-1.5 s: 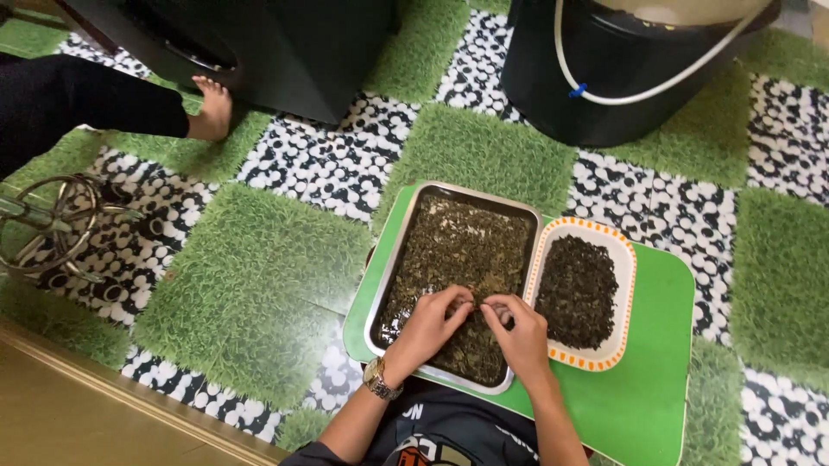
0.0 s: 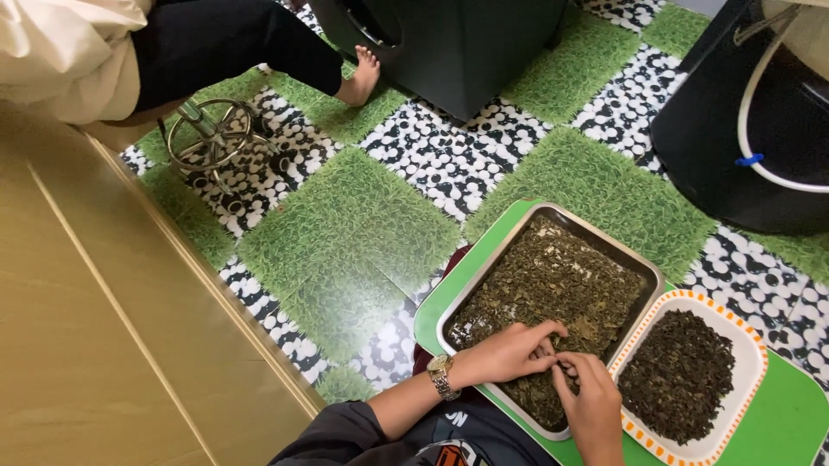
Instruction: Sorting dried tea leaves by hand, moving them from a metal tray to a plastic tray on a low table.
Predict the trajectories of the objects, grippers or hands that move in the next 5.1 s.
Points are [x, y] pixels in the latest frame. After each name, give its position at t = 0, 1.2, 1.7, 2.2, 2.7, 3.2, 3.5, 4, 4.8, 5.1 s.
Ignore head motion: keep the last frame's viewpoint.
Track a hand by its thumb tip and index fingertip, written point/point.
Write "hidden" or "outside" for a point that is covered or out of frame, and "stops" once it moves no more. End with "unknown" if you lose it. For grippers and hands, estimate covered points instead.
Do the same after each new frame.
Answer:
left hand: [551, 360]/[564, 333] [553, 371]/[548, 365] [552, 390]/[558, 375] [545, 352]/[548, 344] [550, 313]/[559, 306] [553, 308]/[552, 302] [555, 337]/[562, 334] [551, 392]/[560, 379] [506, 366]/[513, 332] [525, 360]/[537, 322]
right hand: [556, 374]/[559, 358] [658, 403]/[668, 403] [549, 388]/[558, 393] [611, 398]/[613, 394] [641, 391]/[644, 383] [635, 387]/[637, 383] [593, 383]/[599, 376] [553, 395]/[556, 395] [542, 364]/[561, 346] [541, 358]/[555, 340]

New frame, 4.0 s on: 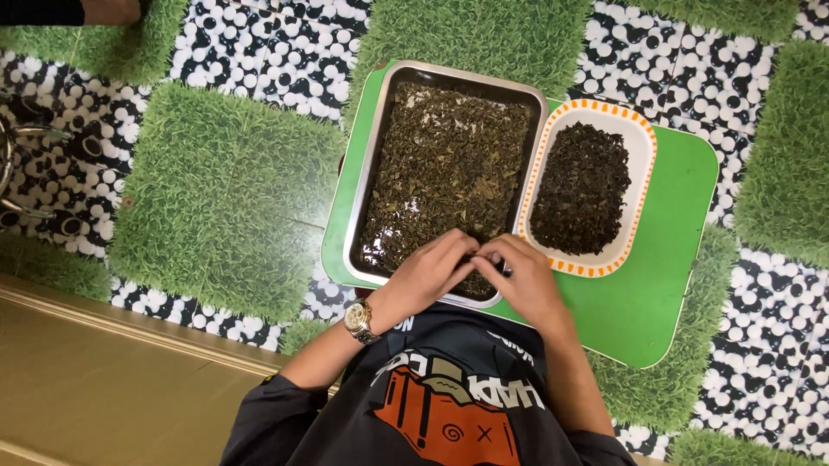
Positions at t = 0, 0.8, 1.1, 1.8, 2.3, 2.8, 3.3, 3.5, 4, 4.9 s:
left hand: [472, 263]/[476, 247] [428, 252]/[422, 217] [440, 242]/[440, 198] [453, 226]/[446, 189] [453, 213]/[452, 189] [451, 210]/[455, 186] [438, 214]/[449, 197] [442, 222]/[443, 198] [445, 228]/[446, 190] [445, 223]/[448, 211]
right hand: [478, 261]/[481, 260] [462, 234]/[472, 210] [459, 228]/[466, 205] [466, 220]/[463, 199] [466, 220]/[464, 195] [471, 216]/[468, 202] [468, 211]/[474, 202] [465, 219]/[474, 193] [460, 218]/[464, 195] [462, 216]/[459, 211]

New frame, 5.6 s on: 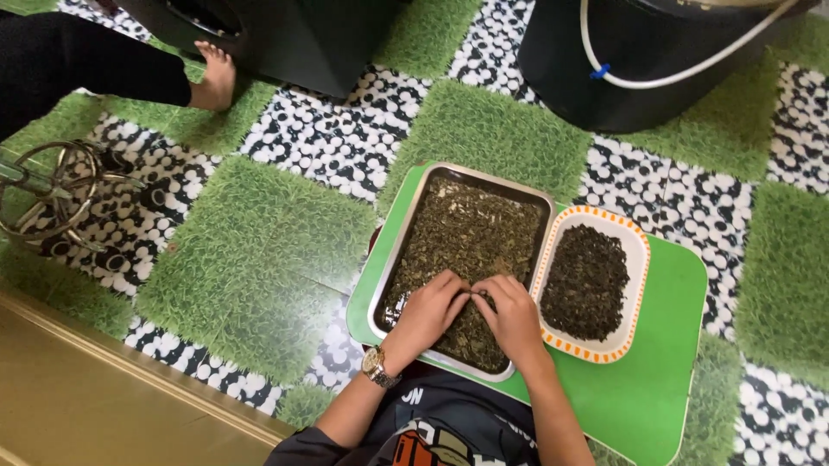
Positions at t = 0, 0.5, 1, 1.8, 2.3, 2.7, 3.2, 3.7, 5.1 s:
left hand: [465, 294]/[465, 293] [462, 295]/[462, 292] [461, 295]/[461, 292] [474, 299]/[470, 299] [475, 302]/[472, 303] [475, 314]/[472, 314] [459, 313]/[456, 307] [453, 309]/[452, 289] [458, 300]/[454, 285]
right hand: [475, 295]/[473, 292] [483, 295]/[480, 288] [484, 293]/[481, 285] [481, 300]/[475, 290] [481, 314]/[482, 298] [485, 320]/[487, 311] [480, 322]/[482, 316] [476, 307]/[489, 279] [488, 306]/[502, 279]

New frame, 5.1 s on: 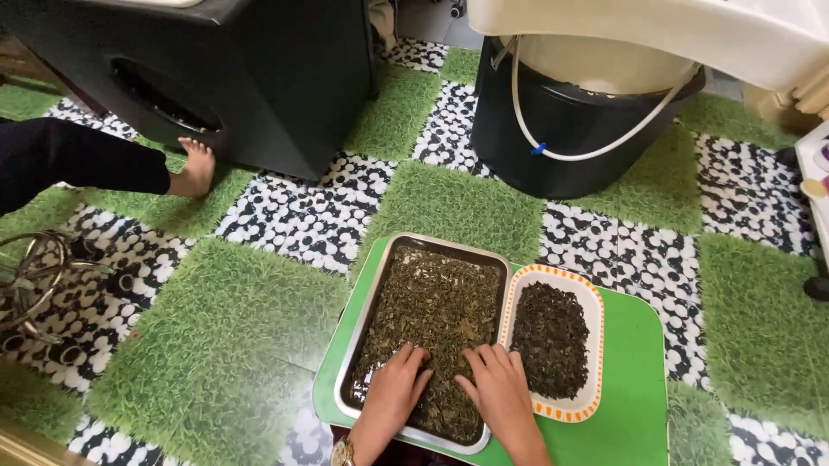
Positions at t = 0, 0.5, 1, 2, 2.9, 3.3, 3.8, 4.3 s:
left hand: [425, 373]/[420, 358] [434, 379]/[434, 353] [435, 373]/[437, 354] [435, 372]/[435, 329] [435, 363]/[442, 353] [439, 369]/[440, 362] [430, 380]/[427, 375] [429, 388]/[426, 374]
right hand: [457, 378]/[468, 349] [454, 378]/[456, 350] [453, 374]/[452, 350] [455, 371]/[458, 337] [453, 368]/[453, 355] [461, 369]/[457, 359] [457, 349]/[457, 343] [475, 357]/[474, 353]

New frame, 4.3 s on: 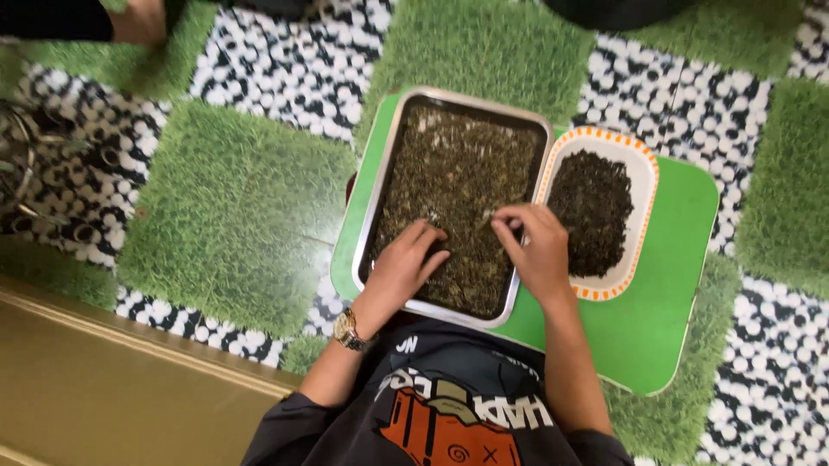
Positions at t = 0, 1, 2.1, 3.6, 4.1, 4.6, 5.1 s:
left hand: [445, 255]/[442, 240] [464, 248]/[461, 241] [457, 256]/[451, 250] [436, 236]/[440, 224] [449, 237]/[462, 221] [438, 237]/[443, 231] [399, 136]/[408, 135]
right hand: [497, 221]/[496, 216] [472, 244]/[472, 234] [534, 222]/[543, 226] [480, 201]/[482, 194] [484, 241]/[486, 234] [551, 263]/[553, 258] [603, 262]/[600, 262]

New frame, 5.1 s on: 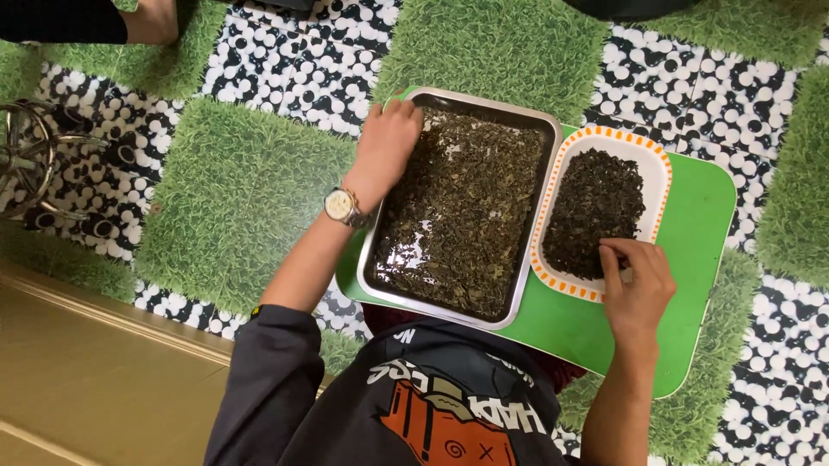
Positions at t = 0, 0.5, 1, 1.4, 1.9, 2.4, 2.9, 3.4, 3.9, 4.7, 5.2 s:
left hand: [404, 123]/[413, 122] [422, 136]/[435, 113] [439, 150]/[445, 144] [458, 161]/[449, 162] [480, 231]/[481, 224] [496, 186]/[521, 146] [480, 173]/[493, 161] [460, 180]/[465, 161] [452, 206]/[455, 195] [461, 224]/[449, 218] [463, 232]/[454, 225]
right hand: [607, 244]/[603, 244] [593, 248]/[598, 239] [590, 244]/[595, 236] [578, 245]/[583, 236] [576, 250]/[579, 240] [573, 249]/[577, 237] [573, 246]/[575, 235] [529, 212]/[538, 197] [490, 183]/[493, 165] [493, 187]/[497, 178] [500, 189]/[509, 181]

